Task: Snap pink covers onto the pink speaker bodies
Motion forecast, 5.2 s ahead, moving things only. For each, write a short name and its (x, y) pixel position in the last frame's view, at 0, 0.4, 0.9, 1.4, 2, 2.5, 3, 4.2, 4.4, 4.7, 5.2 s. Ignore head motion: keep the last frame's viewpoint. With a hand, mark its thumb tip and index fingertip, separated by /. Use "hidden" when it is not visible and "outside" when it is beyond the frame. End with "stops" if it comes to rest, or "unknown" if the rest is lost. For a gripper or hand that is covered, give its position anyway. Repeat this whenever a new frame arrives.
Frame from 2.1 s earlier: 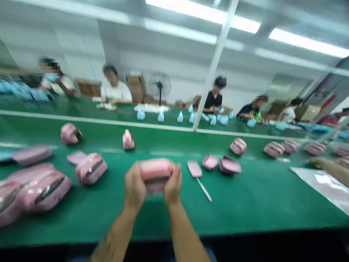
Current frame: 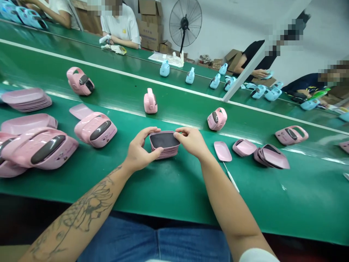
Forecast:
pink speaker cover: (165, 140) (171, 140) (173, 139) (170, 135) (216, 135) (219, 136) (200, 144) (197, 210) (196, 212) (194, 217) (193, 215)
black liner pad: (165, 140) (171, 140) (173, 139) (170, 135) (216, 134) outside hidden (195, 214) (192, 211) (193, 215) (191, 211)
left hand: (162, 149)/(158, 129) (170, 154)/(159, 127) (173, 154)/(163, 126) (165, 146)/(161, 125) (168, 109)/(151, 95) unknown
right hand: (174, 134)/(174, 134) (186, 131)/(180, 134) (186, 133)/(182, 134) (182, 128)/(181, 125) (234, 132)/(213, 126) (231, 135)/(218, 131) (215, 136)/(198, 137) (211, 199)/(188, 193) (211, 203)/(190, 198) (205, 206)/(189, 205) (208, 205)/(186, 200)

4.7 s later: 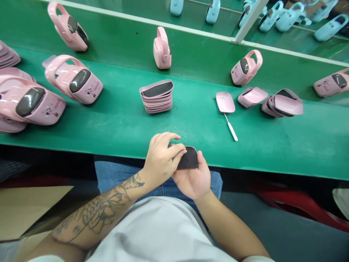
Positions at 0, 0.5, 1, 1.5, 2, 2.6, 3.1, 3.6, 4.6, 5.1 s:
pink speaker with handle: (162, 49) (162, 49) (162, 49) (162, 49) (162, 49) (178, 43) (180, 16) (162, 188) (155, 170) (143, 178)
pink speaker cover: (185, 157) (184, 156) (187, 156) (190, 154) (195, 153) (205, 134) (224, 132) (197, 153) (171, 168) (165, 176)
black liner pad: (185, 158) (184, 156) (186, 156) (189, 155) (193, 153) (202, 137) (220, 134) (196, 152) hidden hidden
left hand: (183, 148)/(184, 150) (185, 177)/(187, 163) (182, 181)/(187, 164) (180, 178)/(186, 164) (181, 172)/(190, 161) (182, 54)/(168, 22) outside/(191, 41) (165, 195)/(167, 158) (158, 159)/(166, 150) (165, 180)/(167, 156)
right hand: (196, 149)/(180, 148) (199, 148)/(178, 145) (202, 149)/(180, 145) (208, 148)/(185, 142) (213, 147)/(189, 140) (222, 130)/(200, 124) (245, 129)/(223, 118) (222, 149)/(194, 135) (164, 194)/(174, 147) (163, 197)/(167, 156)

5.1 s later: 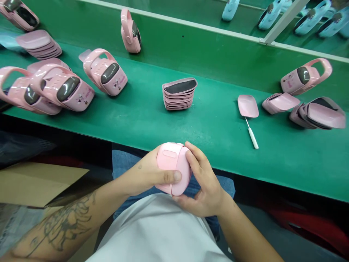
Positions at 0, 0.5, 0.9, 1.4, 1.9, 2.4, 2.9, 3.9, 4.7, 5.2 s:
pink speaker with handle: (171, 168) (173, 167) (174, 169) (177, 161) (179, 161) (175, 165) (175, 159) (188, 154) (187, 153) (186, 157)
pink speaker cover: (182, 172) (183, 172) (184, 173) (187, 165) (189, 166) (185, 170) (184, 164) (184, 168) (182, 170) (182, 173)
left hand: (185, 175)/(185, 152) (184, 173)/(182, 147) (188, 174)/(187, 150) (193, 161)/(192, 148) (193, 165)/(184, 138) (191, 167)/(182, 142) (187, 151)/(182, 139) (181, 156)/(188, 135) (172, 160)/(183, 137) (181, 176)/(180, 139)
right hand: (177, 193)/(188, 152) (174, 198)/(188, 152) (175, 198)/(188, 154) (176, 191)/(189, 144) (176, 198)/(198, 141) (175, 192)/(191, 149) (171, 191)/(188, 137) (201, 164)/(193, 140) (195, 172)/(190, 141) (190, 170)/(205, 139)

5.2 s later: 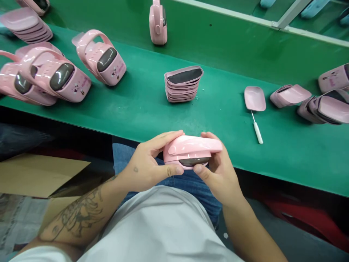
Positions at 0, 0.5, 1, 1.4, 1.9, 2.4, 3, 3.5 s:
pink speaker with handle: (190, 151) (198, 146) (206, 146) (208, 146) (211, 144) (210, 142) (201, 143) (200, 140)
pink speaker cover: (185, 167) (190, 158) (199, 157) (201, 156) (204, 153) (203, 151) (205, 156) (203, 153)
left hand: (185, 171)/(183, 132) (201, 170)/(201, 126) (204, 161)/(207, 127) (206, 165)/(207, 130) (202, 121)/(211, 129) (195, 110)/(205, 125) (197, 160)/(197, 119) (202, 159)/(206, 125)
right hand: (194, 165)/(210, 133) (200, 161)/(210, 144) (207, 161)/(222, 149) (207, 161)/(224, 149) (203, 155)/(221, 148) (205, 156)/(225, 143) (196, 161)/(210, 127) (199, 156)/(200, 128)

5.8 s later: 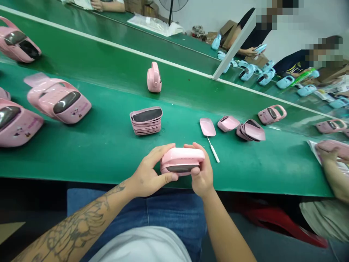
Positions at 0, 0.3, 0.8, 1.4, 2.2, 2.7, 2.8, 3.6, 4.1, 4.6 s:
pink speaker with handle: (182, 161) (182, 164) (195, 91) (194, 95) (207, 95) stops
pink speaker with handle: (154, 78) (154, 78) (154, 78) (154, 78) (154, 78) (154, 78) (154, 78) (175, 87) (159, 188) (147, 184)
pink speaker cover: (180, 174) (178, 178) (191, 95) (191, 97) (202, 97) stops
pink speaker cover with black liner: (146, 115) (146, 115) (146, 115) (155, 115) (152, 111) (194, 148) (200, 149) (208, 155) (203, 171) (170, 180)
left hand: (179, 179)/(175, 148) (176, 181)/(172, 146) (140, 132)/(141, 120) (158, 120)/(158, 121) (152, 111)/(156, 114) (198, 170)/(203, 167) (199, 164)/(206, 152) (176, 86)/(180, 86) (164, 186)/(169, 188) (152, 181)/(158, 173)
right hand: (196, 170)/(193, 148) (191, 177)/(193, 154) (199, 87)/(202, 90) (196, 92)/(200, 90) (187, 99)/(185, 100) (210, 147)/(182, 141) (211, 148)/(191, 141) (222, 155)/(206, 144) (225, 174)/(200, 156) (169, 207)/(176, 161)

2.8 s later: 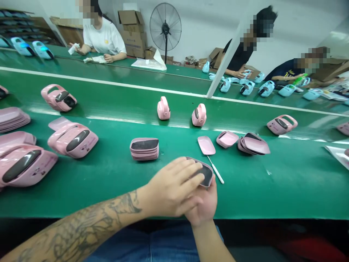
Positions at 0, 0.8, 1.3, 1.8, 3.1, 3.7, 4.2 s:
pink speaker with handle: (164, 108) (167, 117) (158, 221) (145, 216) (140, 230) (144, 232) (145, 227)
pink speaker cover with black liner: (198, 172) (210, 177) (203, 197) (169, 210) (156, 230) (158, 232) (160, 225)
left hand: (196, 190)/(202, 176) (168, 116)/(173, 114) (161, 219)/(170, 219) (149, 214)/(158, 202) (152, 238)/(154, 202) (158, 235)/(160, 202) (158, 226)/(160, 200)
right hand: (210, 170)/(188, 164) (224, 176)/(206, 165) (226, 201)/(198, 180) (166, 245)/(173, 188) outside/(151, 214) outside/(159, 207) outside/(158, 200)

